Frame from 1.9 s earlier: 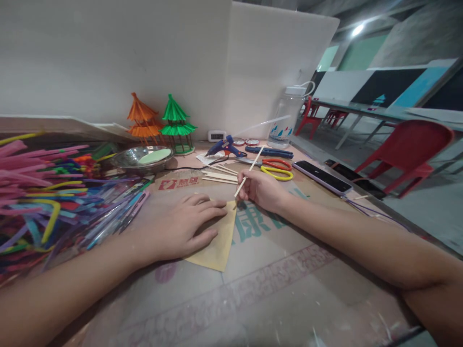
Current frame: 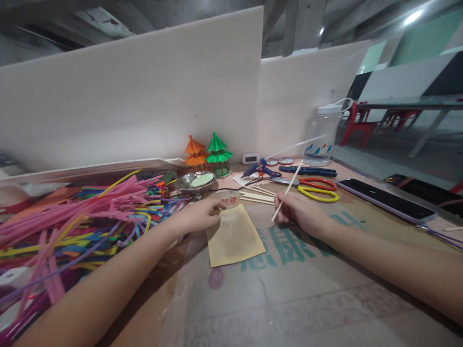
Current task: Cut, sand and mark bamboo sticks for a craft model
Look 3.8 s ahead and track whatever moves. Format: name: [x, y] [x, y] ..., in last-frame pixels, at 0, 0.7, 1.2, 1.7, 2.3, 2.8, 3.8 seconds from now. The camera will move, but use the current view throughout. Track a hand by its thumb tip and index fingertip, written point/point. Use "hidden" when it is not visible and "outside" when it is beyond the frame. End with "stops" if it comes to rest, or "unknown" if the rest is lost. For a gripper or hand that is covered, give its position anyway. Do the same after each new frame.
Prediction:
yellow sandpaper sheet: [233, 234] [234, 235] [233, 237] [283, 269] [190, 161] [193, 181] [191, 182]
single bamboo stick: [287, 191] [283, 193] [282, 193] [283, 185] [280, 194] [280, 195] [305, 202]
left hand: [219, 216]/[226, 211] [230, 230]/[233, 213] [224, 233]/[230, 208] [242, 223]/[244, 221] [188, 166]/[185, 166] [182, 181]/[177, 177] [189, 216]/[187, 210]
right hand: [273, 194]/[277, 208] [272, 194]/[275, 212] [270, 196]/[276, 212] [270, 196]/[270, 210] [269, 197]/[275, 212] [268, 199]/[275, 214] [269, 205]/[266, 203]

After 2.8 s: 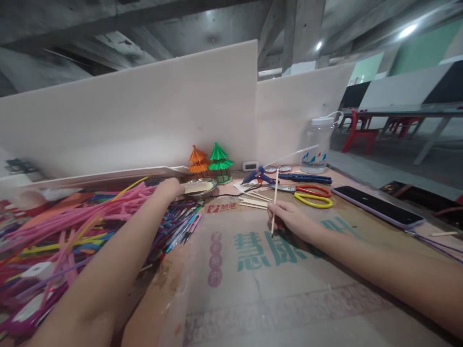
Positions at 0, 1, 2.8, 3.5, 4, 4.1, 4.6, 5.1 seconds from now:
yellow sandpaper sheet: [195, 187] [194, 188] [190, 179] [190, 177] [194, 184] stops
single bamboo stick: [275, 200] [297, 207] [279, 230] [279, 231] [298, 229] [293, 229] [266, 225] [263, 227]
left hand: [186, 187]/[181, 183] [191, 220]/[189, 215] [202, 189]/[200, 185] [204, 188]/[201, 182] [209, 187]/[207, 188] [219, 209]/[223, 208] [248, 222]/[248, 223] [250, 227]/[249, 229]
right hand: [264, 204]/[271, 218] [264, 209]/[262, 208] [262, 213]/[260, 210] [262, 214]/[259, 211] [267, 209]/[266, 203] [270, 206]/[269, 205] [266, 220]/[265, 229] [264, 228]/[261, 231]

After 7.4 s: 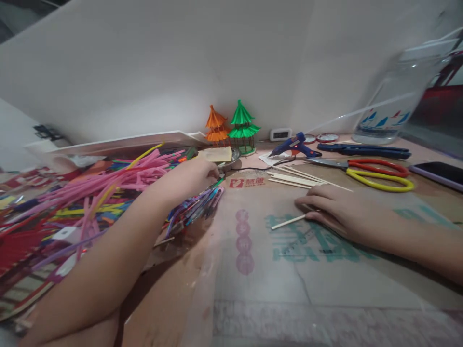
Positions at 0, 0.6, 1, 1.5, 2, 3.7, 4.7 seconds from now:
single bamboo stick: [297, 219] [297, 219] [297, 219] [297, 219] [297, 219] [297, 210] [278, 193]
purple pen: hidden hidden [285, 220] [401, 195] [372, 270] [327, 199] [335, 195]
clear plastic ruler: [305, 248] [305, 248] hidden hidden hidden [367, 280] hidden
left hand: [212, 179]/[217, 181] [215, 188]/[209, 190] [296, 181]/[285, 178] [288, 235]/[294, 229] [276, 214]/[274, 214] outside outside/[399, 311]
right hand: [306, 213]/[298, 207] [317, 247]/[310, 231] [314, 229]/[298, 193] [359, 189]/[366, 188] [384, 346]/[376, 317] [308, 194]/[305, 195] [315, 191]/[310, 191]

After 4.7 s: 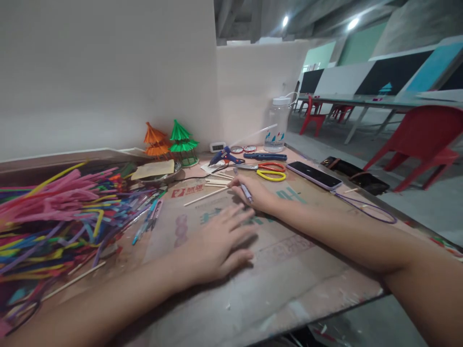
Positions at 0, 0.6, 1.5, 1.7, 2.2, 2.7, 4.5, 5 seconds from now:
single bamboo stick: [208, 196] [220, 191] [215, 197] [221, 196] [217, 195] [227, 194] hidden hidden
purple pen: [245, 190] [245, 191] [239, 194] [241, 193] [240, 192] [251, 188] [232, 183] [200, 190]
left hand: [260, 279]/[265, 248] [222, 217]/[230, 216] [214, 222]/[222, 209] [206, 212]/[217, 203] [222, 225]/[225, 224] [221, 227]/[222, 206] [226, 187]/[228, 180] [204, 198]/[205, 188]
right hand: [233, 189]/[231, 190] [235, 190]/[233, 189] [238, 199]/[235, 196] [238, 198]/[235, 195] [234, 197]/[232, 195] [240, 190]/[242, 188] [195, 276]/[179, 266] [211, 235]/[197, 219]

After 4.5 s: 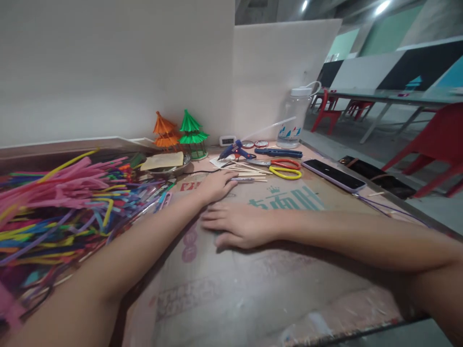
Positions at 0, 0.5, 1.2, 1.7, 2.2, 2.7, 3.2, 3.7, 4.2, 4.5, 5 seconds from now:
purple pen: [242, 179] [210, 185] [207, 184] [208, 184] [207, 180] [205, 183] [213, 170] [257, 188] [267, 203] [260, 207] [260, 206]
left hand: [237, 182]/[239, 176] [213, 193]/[214, 182] [203, 187]/[205, 186] [203, 187]/[204, 187] [202, 186]/[203, 187] [202, 187]/[203, 186] [217, 183]/[219, 184] [221, 212]/[222, 204] [226, 237]/[232, 234] [217, 235]/[232, 225] [222, 234]/[229, 226]
right hand: [207, 276]/[189, 264] [221, 232]/[207, 215] [180, 308]/[169, 308] [205, 288]/[191, 284] [242, 246]/[222, 228] [247, 196]/[219, 236] [244, 181]/[232, 174] [252, 185]/[254, 183] [254, 198]/[257, 197] [247, 200]/[250, 202] [252, 201]/[250, 199]

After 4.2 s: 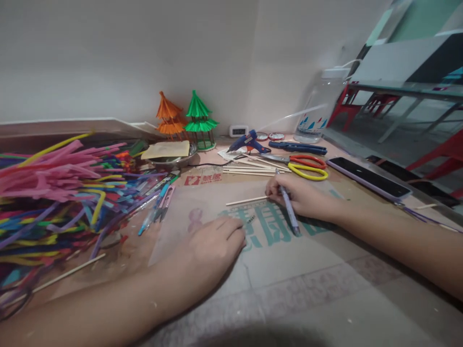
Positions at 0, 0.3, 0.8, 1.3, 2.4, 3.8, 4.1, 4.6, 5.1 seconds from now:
single bamboo stick: [250, 200] [249, 201] [252, 200] [286, 175] [252, 205] [251, 203] [252, 203] [255, 203] [256, 203]
purple pen: [288, 205] [279, 210] [279, 209] [316, 184] [286, 216] [280, 218] [281, 217] [282, 216] [283, 214]
clear plastic ruler: [245, 222] [246, 221] [244, 221] [300, 231] [246, 220] hidden hidden hidden hidden
bunch of bamboo sticks: [253, 167] [253, 167] [253, 167] [253, 167] [253, 167] [253, 167] [283, 165] [285, 162] [280, 162]
left hand: [238, 244]/[244, 240] [227, 240]/[244, 228] [232, 239]/[240, 229] [292, 213]/[295, 207] [235, 236]/[240, 233] [247, 181]/[250, 170] [263, 172]/[262, 166] [262, 170]/[259, 168] [260, 176]/[259, 168]
right hand: [271, 198]/[276, 198] [263, 201]/[267, 203] [268, 201]/[267, 200] [282, 170]/[301, 168] [263, 209]/[259, 207] [260, 202]/[262, 205] [262, 204]/[263, 205] [262, 199]/[262, 202] [263, 200]/[263, 202]

